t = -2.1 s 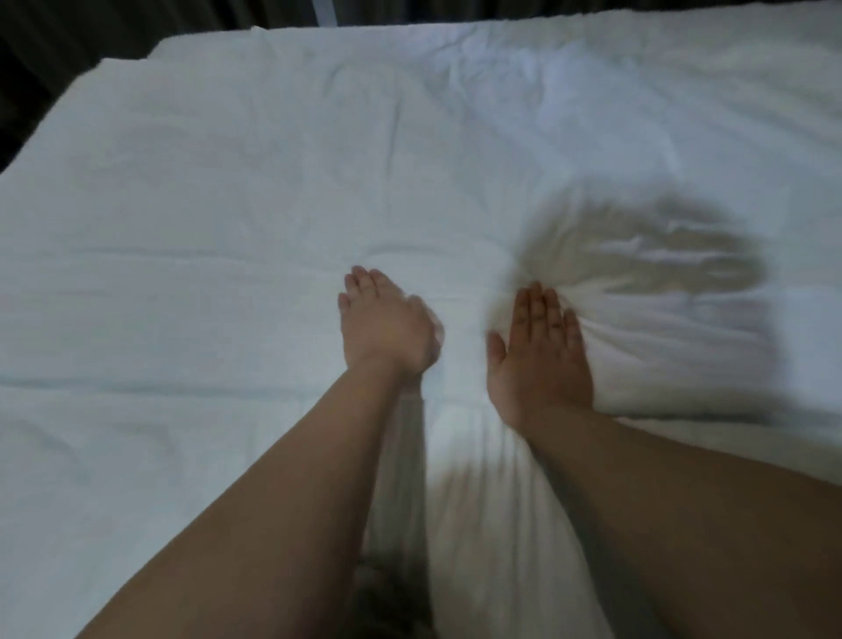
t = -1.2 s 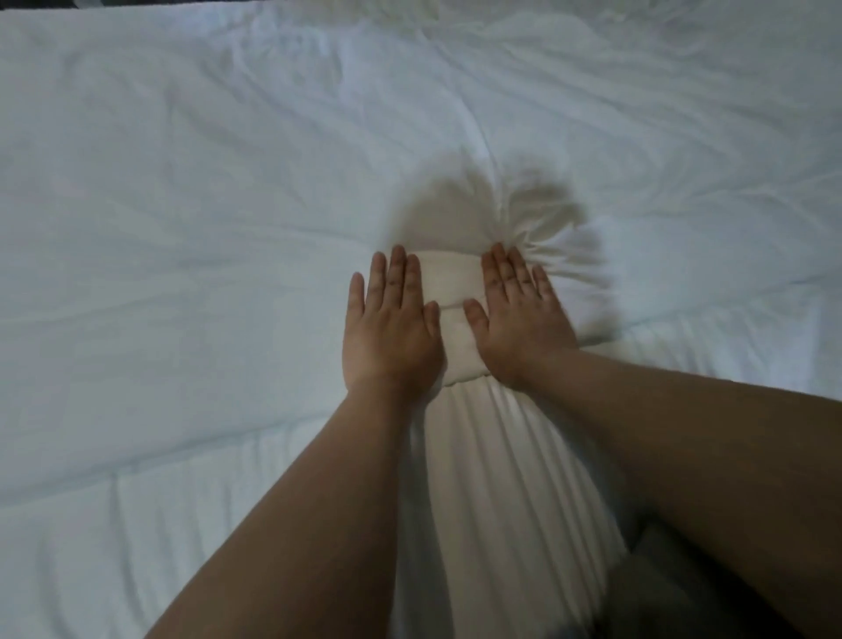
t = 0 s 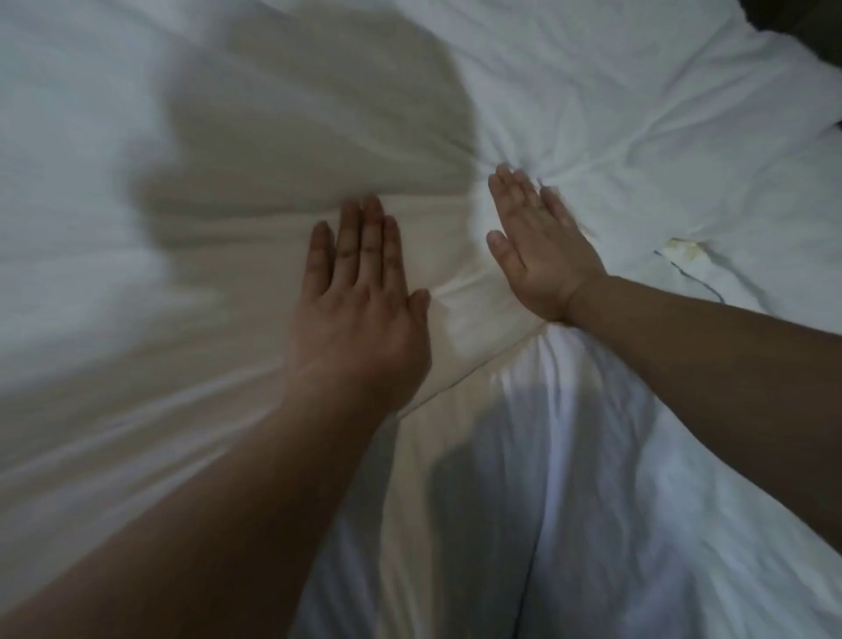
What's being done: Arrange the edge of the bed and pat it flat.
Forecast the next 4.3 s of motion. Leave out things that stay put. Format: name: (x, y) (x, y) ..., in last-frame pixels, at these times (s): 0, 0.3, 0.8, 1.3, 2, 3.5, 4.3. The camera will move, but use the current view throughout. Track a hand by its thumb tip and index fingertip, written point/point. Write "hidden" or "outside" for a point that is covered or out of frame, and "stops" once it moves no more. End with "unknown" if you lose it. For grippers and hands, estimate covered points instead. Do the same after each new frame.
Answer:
left hand: (421, 278)/(382, 206) (526, 254)/(496, 192) (566, 248)/(541, 190) (562, 247)/(538, 190) (566, 247)/(539, 190) (81, 427)/(1, 331) unknown
right hand: (494, 231)/(498, 179) (552, 203)/(559, 157) (680, 153)/(702, 113) (720, 116)/(776, 107) (594, 175)/(613, 138) (263, 316)/(317, 243) unknown

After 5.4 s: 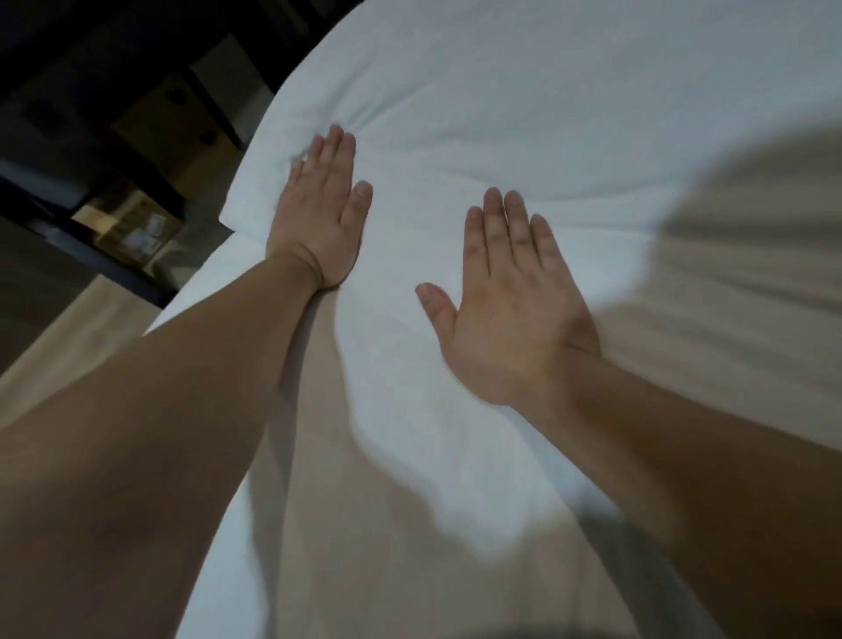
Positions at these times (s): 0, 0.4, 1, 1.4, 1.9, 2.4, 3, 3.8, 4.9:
left hand: (358, 181)/(342, 135) (324, 156)/(308, 118) (320, 159)/(300, 124) (331, 181)/(292, 166) (611, 301)/(560, 228) outside unknown
right hand: (430, 272)/(485, 197) (365, 244)/(412, 177) (340, 231)/(376, 179) (551, 315)/(615, 255) outside outside unknown

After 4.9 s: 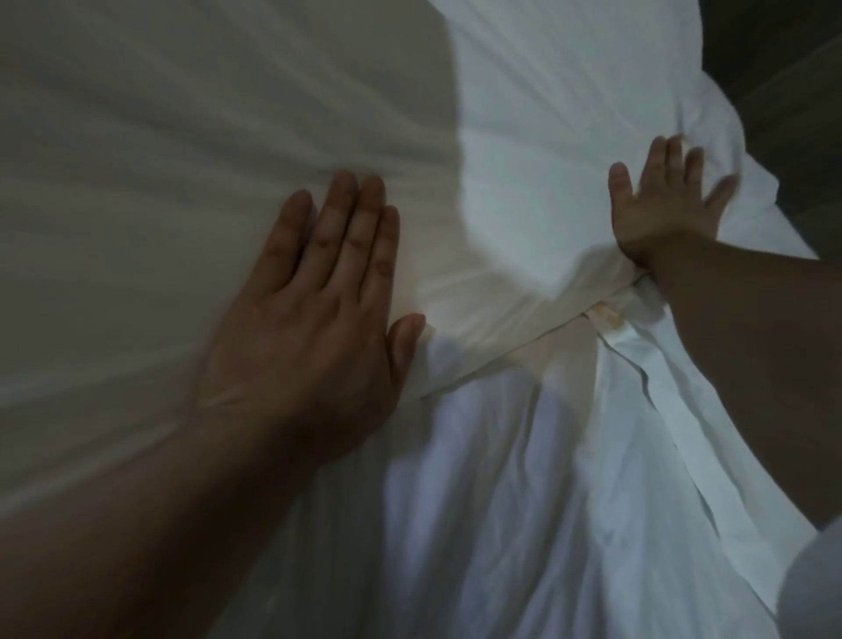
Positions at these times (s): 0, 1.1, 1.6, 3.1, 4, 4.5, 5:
left hand: (419, 307)/(382, 196) (103, 390)/(51, 224) unknown
right hand: (623, 168)/(664, 145) (360, 212)/(421, 165) unknown

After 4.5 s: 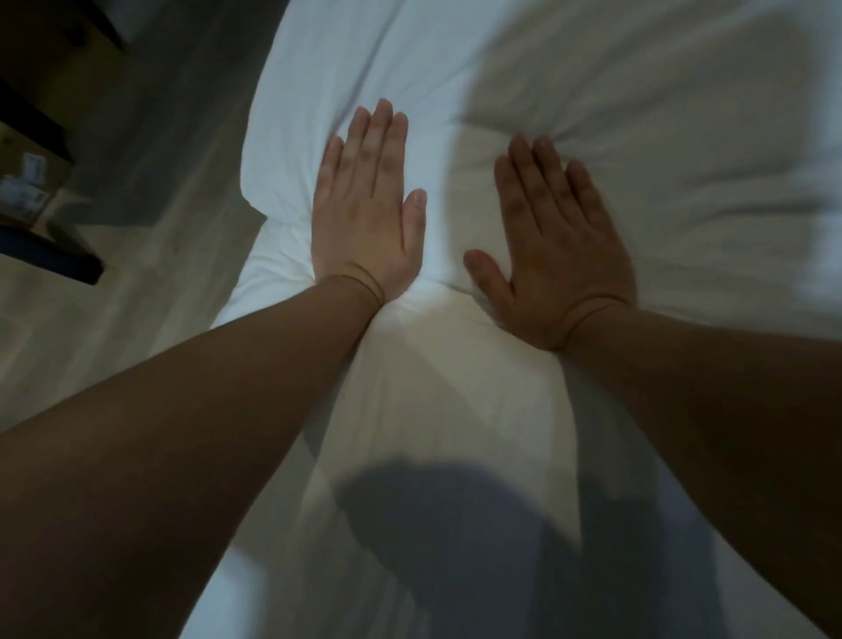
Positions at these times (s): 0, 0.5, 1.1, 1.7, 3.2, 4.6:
white duvet: (592, 132) (592, 132) (592, 132) (532, 121) (434, 149) outside
left hand: (412, 187)/(387, 115) (411, 187)/(388, 116) (421, 180)/(395, 114) (288, 220)/(274, 134) (197, 145)/(237, 131) outside
right hand: (476, 245)/(514, 153) (480, 243)/(518, 152) (481, 194)/(540, 145) (333, 154)/(385, 105) (234, 146)/(248, 97) outside

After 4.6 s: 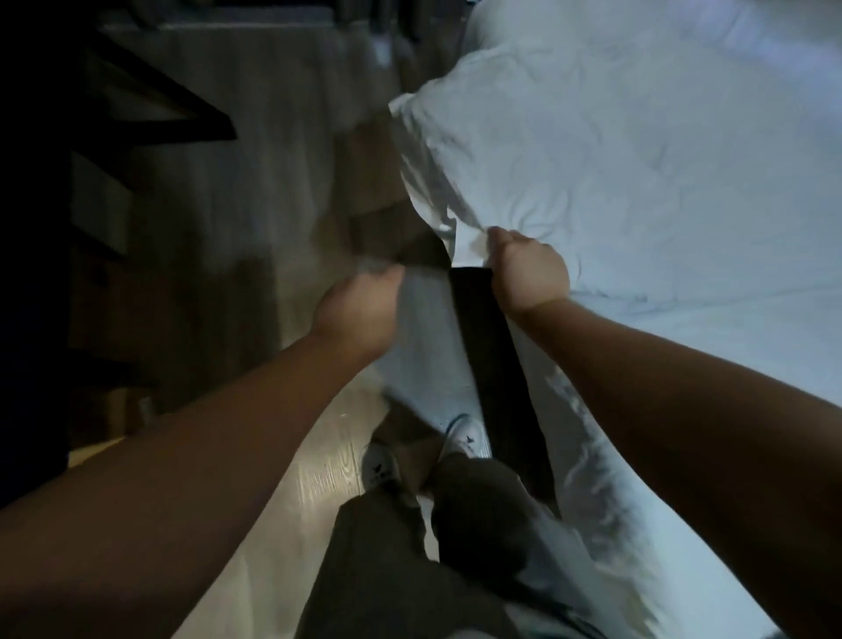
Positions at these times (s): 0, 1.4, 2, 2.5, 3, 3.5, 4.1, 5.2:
white duvet: (645, 171) outside outside outside outside outside outside outside
left hand: (383, 300)/(396, 272) outside outside outside outside outside outside outside
right hand: (503, 256)/(497, 242) (685, 132)/(714, 105) (535, 7)/outside outside (665, 76)/(671, 57) (595, 173)/(593, 162) (511, 200)/(518, 195) outside

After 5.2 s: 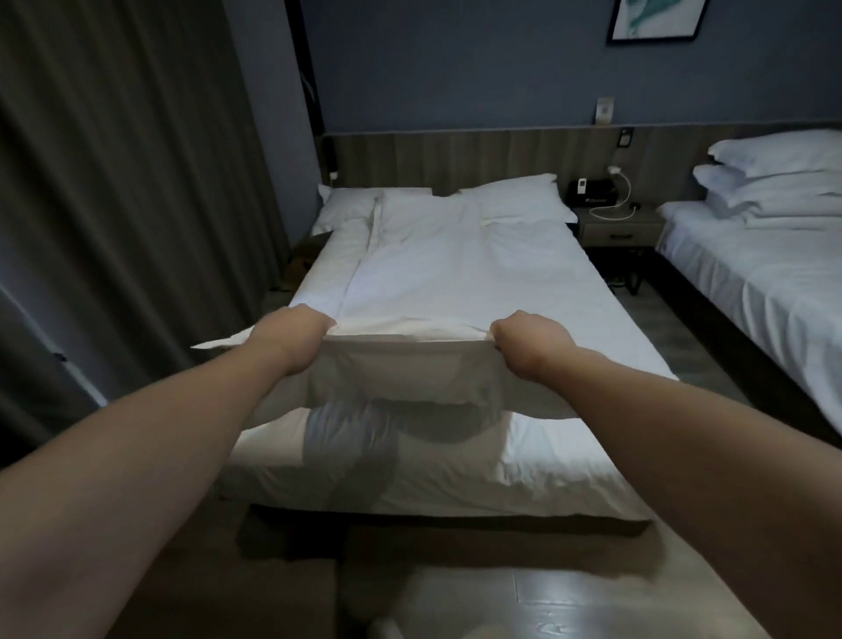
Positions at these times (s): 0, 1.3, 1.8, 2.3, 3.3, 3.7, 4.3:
white duvet: (414, 290) (422, 338) (422, 390) stops
left hand: (317, 336)/(331, 333) (371, 259)/(380, 258) (387, 269)/(391, 250) (406, 347)/(396, 337) (377, 376)/(366, 362) (355, 376)/(330, 373) (335, 377)/(314, 380)
right hand: (516, 340)/(507, 345) (467, 262)/(464, 263) (463, 268)/(458, 253) (418, 344)/(425, 339) (466, 378)/(483, 369) (473, 380)/(495, 374) (473, 380)/(493, 372)

